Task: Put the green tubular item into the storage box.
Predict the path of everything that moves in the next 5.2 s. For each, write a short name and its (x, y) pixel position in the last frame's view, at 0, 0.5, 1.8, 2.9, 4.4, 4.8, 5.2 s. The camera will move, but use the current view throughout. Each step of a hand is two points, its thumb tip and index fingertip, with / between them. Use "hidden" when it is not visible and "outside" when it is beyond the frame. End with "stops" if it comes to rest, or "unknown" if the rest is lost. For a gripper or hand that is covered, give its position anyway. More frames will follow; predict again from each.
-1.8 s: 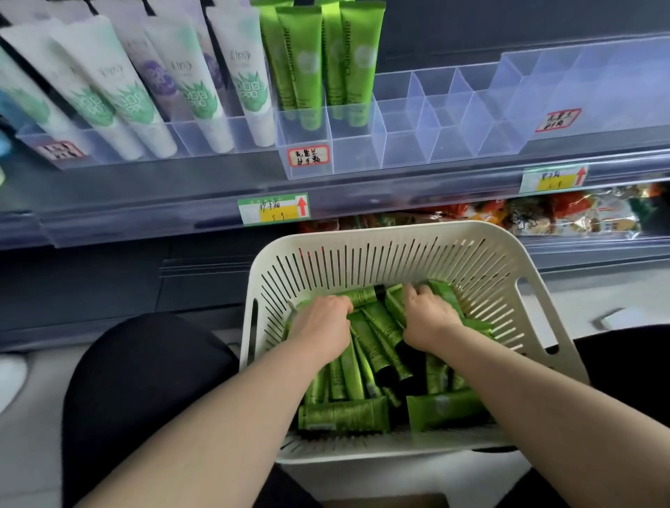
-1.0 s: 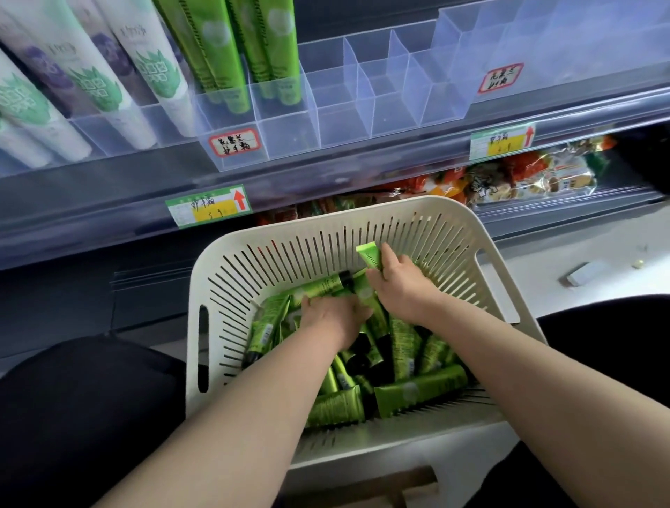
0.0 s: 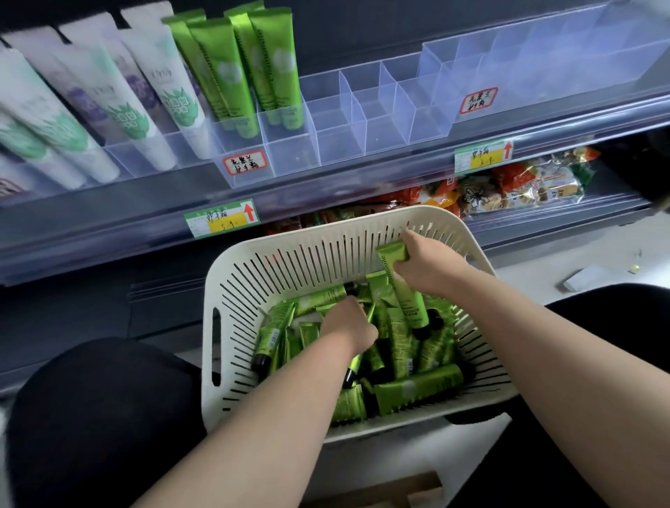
green tube with black cap: (405, 288) (407, 259) (336, 26) (335, 61) stops
green tube with black cap: (359, 346) (359, 296) (308, 17) (305, 55) stops
green tube with black cap: hidden hidden hidden (320, 367) (322, 361) (328, 357) (339, 227)
green tube with black cap: hidden hidden hidden (398, 311) (394, 320) (374, 306) (395, 227)
left hand: (362, 335)/(349, 313) (352, 251)/(352, 261) outside (308, 220)/(321, 212) (305, 351)/(314, 321) (327, 327)/(326, 327) (325, 184)/(335, 180)
right hand: (401, 260)/(397, 234) (404, 223)/(404, 197) outside (386, 222)/(367, 209) (385, 300)/(394, 279) (360, 299)/(374, 294) (390, 202)/(390, 188)

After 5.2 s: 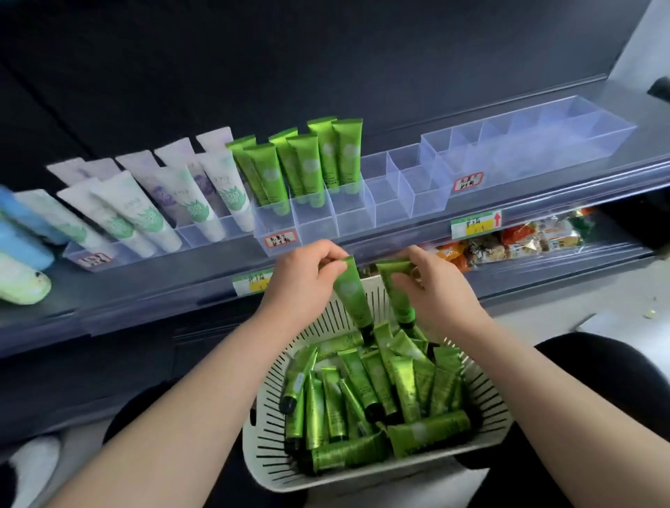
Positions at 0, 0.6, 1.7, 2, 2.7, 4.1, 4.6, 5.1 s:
green tube with black cap: (354, 296) (395, 114) (369, 145) stops
green tube with black cap: (399, 293) (437, 127) (385, 149) stops
green tube with black cap: hidden hidden hidden hidden (351, 408) (348, 403) (346, 322) (427, 106)
green tube with black cap: hidden hidden hidden hidden (404, 386) (388, 381) (395, 321) (454, 152)
left hand: (343, 261)/(351, 258) (389, 70)/(394, 76) (344, 91)/(362, 78) (343, 117)/(363, 110) (323, 379)/(338, 366) (344, 396)/(342, 370) (338, 295)/(344, 283) (421, 71)/(432, 59)
right hand: (394, 272)/(394, 260) (448, 101)/(440, 87) (392, 122)/(384, 106) (402, 123)/(393, 102) (414, 350)/(390, 335) (380, 353)/(369, 341) (401, 297)/(393, 291) (482, 123)/(467, 115)

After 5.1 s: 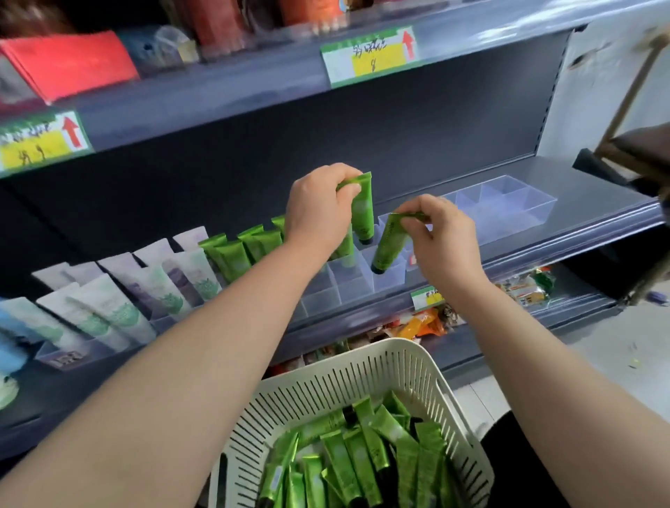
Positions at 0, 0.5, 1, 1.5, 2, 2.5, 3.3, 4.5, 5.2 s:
green tube with black cap: (390, 243) (384, 211) (377, 222) (378, 228) stops
green tube with black cap: hidden hidden hidden hidden outside outside outside (282, 438) (216, 280)
green tube with black cap: hidden hidden hidden hidden (340, 472) (340, 472) (347, 491) (338, 428) (282, 309)
left hand: (352, 184)/(361, 174) (348, 192)/(366, 191) (333, 181)/(354, 177) (311, 210)/(334, 208) (286, 411)/(302, 399) (286, 485)/(296, 471) (288, 491)/(289, 459) (288, 412)/(279, 398) (197, 255)/(205, 237)
right hand: (410, 219)/(396, 213) (397, 184)/(386, 179) (382, 194)/(370, 190) (379, 217)/(363, 206) (365, 397)/(344, 387) (371, 461)/(351, 456) outside/(339, 445) (334, 413)/(324, 392) (281, 289)/(266, 274)

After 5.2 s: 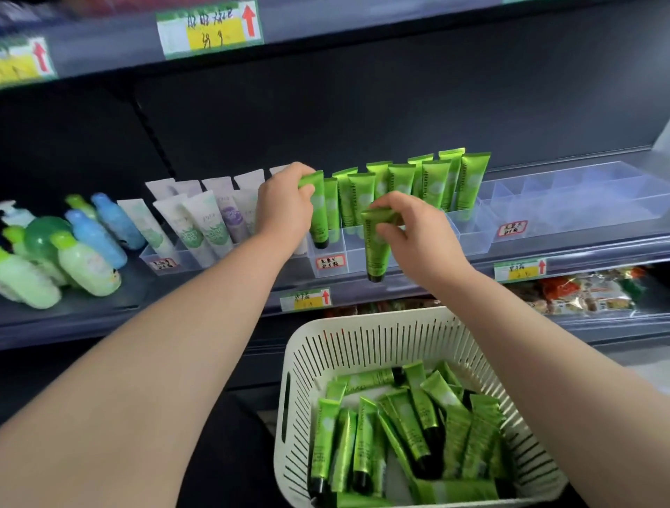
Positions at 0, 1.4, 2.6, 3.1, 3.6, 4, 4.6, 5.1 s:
green tube with black cap: (377, 245) (318, 227) (324, 240) stops
green tube with black cap: (343, 450) (343, 450) (343, 457) (350, 413) (340, 422) (338, 421) (350, 391) (353, 222)
green tube with black cap: (364, 445) (364, 445) (364, 445) (364, 445) (364, 445) (364, 451) (390, 384) (417, 280)
left hand: (302, 181)/(310, 167) (277, 224)/(287, 207) (343, 411)/(347, 407) (348, 378)/(346, 372) (329, 386)/(327, 373) (324, 392)/(324, 376) (340, 357)/(342, 345) (346, 188)/(358, 177)
right hand: (383, 223)/(370, 207) (327, 209)/(317, 191) (410, 404)/(394, 395) (412, 401)/(374, 389) (368, 415)/(360, 388) (362, 446)/(362, 394) (393, 361)/(389, 343) (422, 253)/(413, 238)

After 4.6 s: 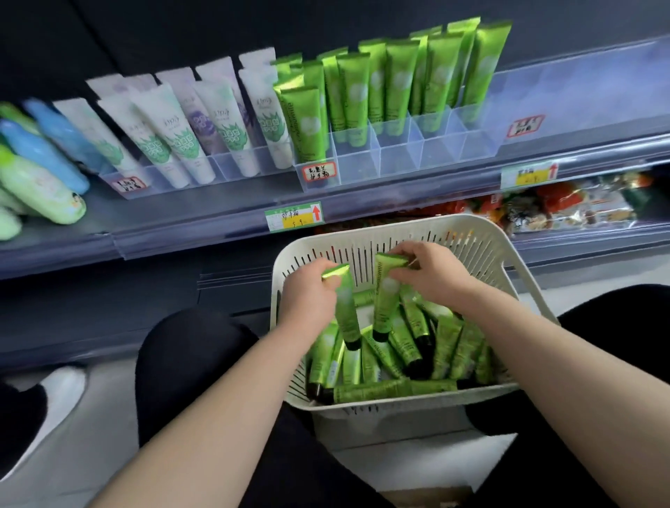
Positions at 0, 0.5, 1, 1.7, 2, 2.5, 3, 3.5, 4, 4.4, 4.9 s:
green tube with black cap: (345, 306) (349, 99) (345, 111) (340, 119) stops
green tube with black cap: (386, 296) (422, 174) (407, 93) (366, 118) (365, 123) stops
green tube with black cap: hidden (383, 350) (383, 350) (383, 350) (383, 350) (383, 350) (383, 350) (383, 350) (387, 351) (371, 292) (409, 96)
green tube with black cap: hidden (400, 338) (400, 338) (400, 338) (400, 338) (400, 338) (400, 338) (401, 340) (413, 320) (408, 275) (455, 160)
left hand: (334, 273)/(336, 261) (335, 48)/(350, 34) (327, 62)/(345, 60) (311, 77)/(325, 64) (320, 96)/(330, 80) (345, 236)/(358, 225) (344, 325)/(351, 314) (341, 333)/(354, 322) (381, 334)/(370, 320) (372, 271)/(375, 261) (412, 51)/(415, 34)
right hand: (390, 273)/(386, 256) (430, 138)/(418, 121) (425, 49)/(420, 29) (369, 76)/(362, 54) (371, 84)/(362, 59) (405, 230)/(389, 222) (391, 313)/(378, 307) (386, 341)/(383, 303) (406, 301)/(397, 283) (409, 262)/(399, 243) (455, 124)/(438, 109)

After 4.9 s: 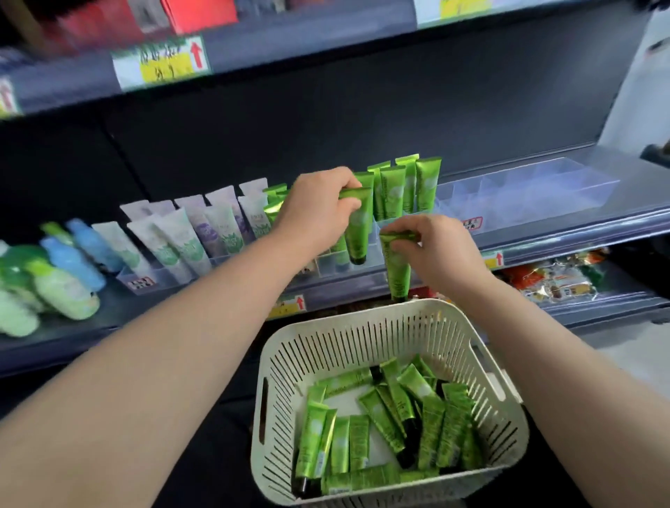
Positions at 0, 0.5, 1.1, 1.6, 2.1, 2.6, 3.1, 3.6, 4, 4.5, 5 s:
green tube with black cap: (398, 266) (397, 204) (370, 216) (373, 225) stops
green tube with black cap: (311, 442) (311, 442) (311, 442) (311, 442) (311, 442) (313, 428) (315, 414) (326, 430) (350, 379) (417, 192) (392, 207)
green tube with black cap: (399, 393) (399, 393) (399, 393) (399, 393) (399, 393) (399, 393) (393, 384) (384, 395) (391, 358) (441, 235) (418, 190)
left hand: (357, 195)/(359, 183) (348, 187)/(356, 185) (327, 183)/(343, 178) (319, 204)/(337, 199) (334, 333)/(349, 328) (325, 425)/(337, 419) (328, 435)/(341, 432) (314, 438)/(320, 398) (353, 365)/(351, 351) (415, 169)/(421, 153) (380, 173)/(395, 169)
right hand: (395, 240)/(382, 229) (402, 174)/(391, 162) (370, 189)/(361, 181) (368, 188)/(360, 173) (396, 310)/(373, 295) (416, 395)/(393, 382) (393, 385)/(389, 358) (367, 375)/(367, 359) (387, 339)/(380, 329) (447, 215)/(438, 201) (425, 168)/(416, 155)

